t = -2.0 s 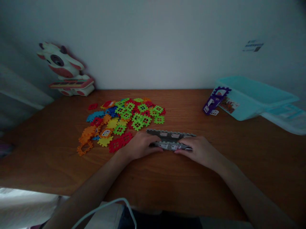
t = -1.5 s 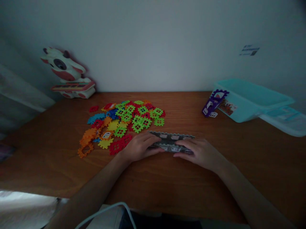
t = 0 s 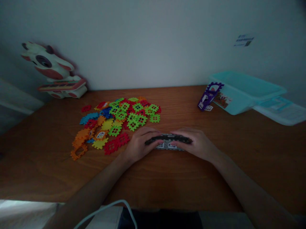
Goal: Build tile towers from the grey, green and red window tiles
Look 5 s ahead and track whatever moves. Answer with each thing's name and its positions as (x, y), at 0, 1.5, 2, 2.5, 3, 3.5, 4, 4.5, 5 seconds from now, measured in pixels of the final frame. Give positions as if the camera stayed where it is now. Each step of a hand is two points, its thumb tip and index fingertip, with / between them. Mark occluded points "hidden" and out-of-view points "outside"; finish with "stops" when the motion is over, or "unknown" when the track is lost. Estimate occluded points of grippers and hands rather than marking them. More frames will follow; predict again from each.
left hand: (161, 142)/(163, 135) (165, 142)/(164, 140) (160, 142)/(162, 137) (158, 142)/(162, 137) (152, 143)/(157, 136) (151, 143)/(158, 138) (152, 142)/(155, 142) (152, 148)/(155, 135) (153, 150)/(156, 137)
right hand: (172, 142)/(169, 134) (171, 142)/(168, 139) (175, 145)/(169, 138) (178, 144)/(170, 137) (180, 141)/(171, 135) (182, 143)/(172, 137) (188, 142)/(181, 139) (184, 148)/(180, 134) (181, 148)/(178, 137)

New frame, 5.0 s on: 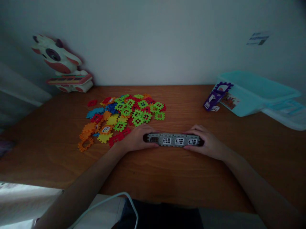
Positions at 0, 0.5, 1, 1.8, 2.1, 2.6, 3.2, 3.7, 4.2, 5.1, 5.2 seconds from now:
grey window tile tower: (173, 140) (174, 142) (174, 144) (174, 144) (177, 144) (185, 134) (190, 129) (211, 91) (194, 98) (195, 134) (191, 137)
left hand: (158, 147)/(161, 134) (162, 150)/(163, 137) (167, 151)/(167, 140) (166, 152)/(168, 138) (163, 152)/(166, 138) (163, 137)/(160, 122) (167, 140)/(168, 132) (169, 142)/(171, 140) (170, 145)/(171, 147) (166, 143)/(163, 123) (168, 149)/(166, 126)
right hand: (185, 146)/(182, 135) (180, 150)/(180, 139) (176, 152)/(174, 142) (175, 153)/(173, 141) (177, 153)/(177, 139) (180, 143)/(182, 131) (184, 139)/(185, 123) (196, 101)/(205, 96) (195, 104)/(196, 100) (205, 135)/(196, 128) (201, 143)/(192, 131)

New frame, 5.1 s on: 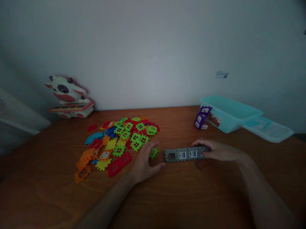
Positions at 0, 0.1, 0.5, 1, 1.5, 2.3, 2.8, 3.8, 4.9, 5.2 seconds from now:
grey window tile tower: (187, 154) (184, 157) (178, 161) (177, 162) (191, 134) (189, 113) (193, 114) stops
left hand: (163, 165)/(159, 144) (166, 171)/(162, 147) (167, 173)/(166, 156) (165, 171)/(164, 155) (150, 143)/(150, 143) (155, 148)/(154, 154) (156, 149)/(156, 154) (159, 154)/(157, 159) (155, 156)/(157, 151) (144, 147)/(138, 136)
right hand: (198, 154)/(189, 147) (196, 163)/(186, 151) (181, 172)/(175, 158) (179, 173)/(173, 157) (187, 143)/(186, 135) (184, 116)/(193, 112) (177, 132)/(180, 127) (173, 126)/(173, 123) (181, 133)/(180, 135) (159, 151)/(155, 144)

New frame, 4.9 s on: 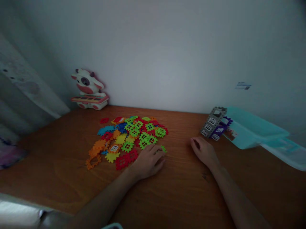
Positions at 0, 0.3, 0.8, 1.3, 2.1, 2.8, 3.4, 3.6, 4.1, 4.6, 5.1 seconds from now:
green window tile: (162, 149) (162, 149) (169, 151) (170, 152) (166, 155) (168, 156) (168, 165) (168, 165) (168, 164) (168, 166) (167, 168)
green window tile: (151, 140) (151, 140) (149, 144) (162, 165) (166, 167) (167, 168) (168, 179) (168, 179) (168, 178) (168, 178) (165, 181)
green window tile: hidden hidden hidden (151, 143) (151, 143) (156, 148) (167, 154) (173, 148) (168, 152) (169, 152) (169, 156)
left hand: (163, 158)/(165, 154) (152, 147)/(148, 136) (151, 148)/(151, 137) (163, 171)/(166, 163) (165, 172)/(170, 166) (159, 155)/(162, 149) (163, 161)/(168, 151) (163, 159)/(163, 148) (168, 175)/(169, 162) (167, 173)/(168, 161) (159, 153)/(157, 142)
right hand: (191, 140)/(190, 142) (167, 155)/(163, 147) (167, 155)/(166, 149) (169, 155)/(166, 149) (170, 158)/(164, 156) (165, 162)/(165, 151) (172, 154)/(166, 151) (179, 149)/(170, 144) (171, 154)/(168, 153) (170, 159)/(167, 149) (169, 158)/(168, 151)

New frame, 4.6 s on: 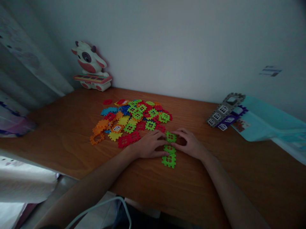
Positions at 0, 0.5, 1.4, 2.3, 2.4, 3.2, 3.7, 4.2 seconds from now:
green window tile: (169, 160) (165, 163) (169, 167) stops
green window tile: (151, 125) (152, 125) (163, 142) (159, 148) (160, 149) (158, 148) (157, 151) (158, 151)
green window tile: (164, 118) (164, 118) (167, 120) (189, 144) (189, 144) (186, 147) (185, 153) (184, 162)
green window tile: hidden hidden hidden (185, 147) (185, 148) (193, 145) (188, 142) (188, 142)
left hand: (168, 156)/(170, 145) (162, 137)/(160, 127) (166, 148)/(168, 139) (157, 154)/(163, 144) (158, 156)/(163, 146) (160, 151)/(161, 143) (158, 159)/(163, 149) (158, 160)/(165, 149)
right hand: (172, 143)/(170, 134) (171, 143)/(170, 136) (164, 121)/(163, 115) (184, 145)/(182, 139) (184, 147)/(183, 141) (183, 153)/(184, 142) (185, 159)/(183, 144) (182, 173)/(179, 156)

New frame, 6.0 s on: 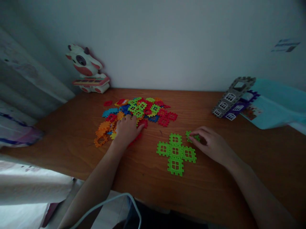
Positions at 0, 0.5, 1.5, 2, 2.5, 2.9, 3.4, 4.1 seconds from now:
green window tile: (193, 137) (191, 137) (193, 137) (193, 137) (193, 137) (193, 139) (195, 139) (190, 142)
green window tile: (135, 124) (136, 122) (154, 129) (158, 132) (158, 131) (164, 135) (166, 137) (166, 138)
yellow toothed tile: hidden (140, 121) (167, 127) (171, 128) (158, 120) stops
left hand: (145, 123)/(137, 120) (140, 124)/(136, 118) (159, 131)/(160, 124) (167, 140)/(174, 133) (162, 133)/(163, 123) (166, 143)/(172, 139) (166, 141)/(170, 133) (167, 145)/(172, 140)
right hand: (190, 138)/(190, 137) (189, 138)/(189, 138) (190, 137)/(189, 138) (189, 138)/(189, 138) (189, 138)/(189, 136) (191, 140)/(189, 140) (190, 143)/(190, 136) (187, 148)/(185, 147)

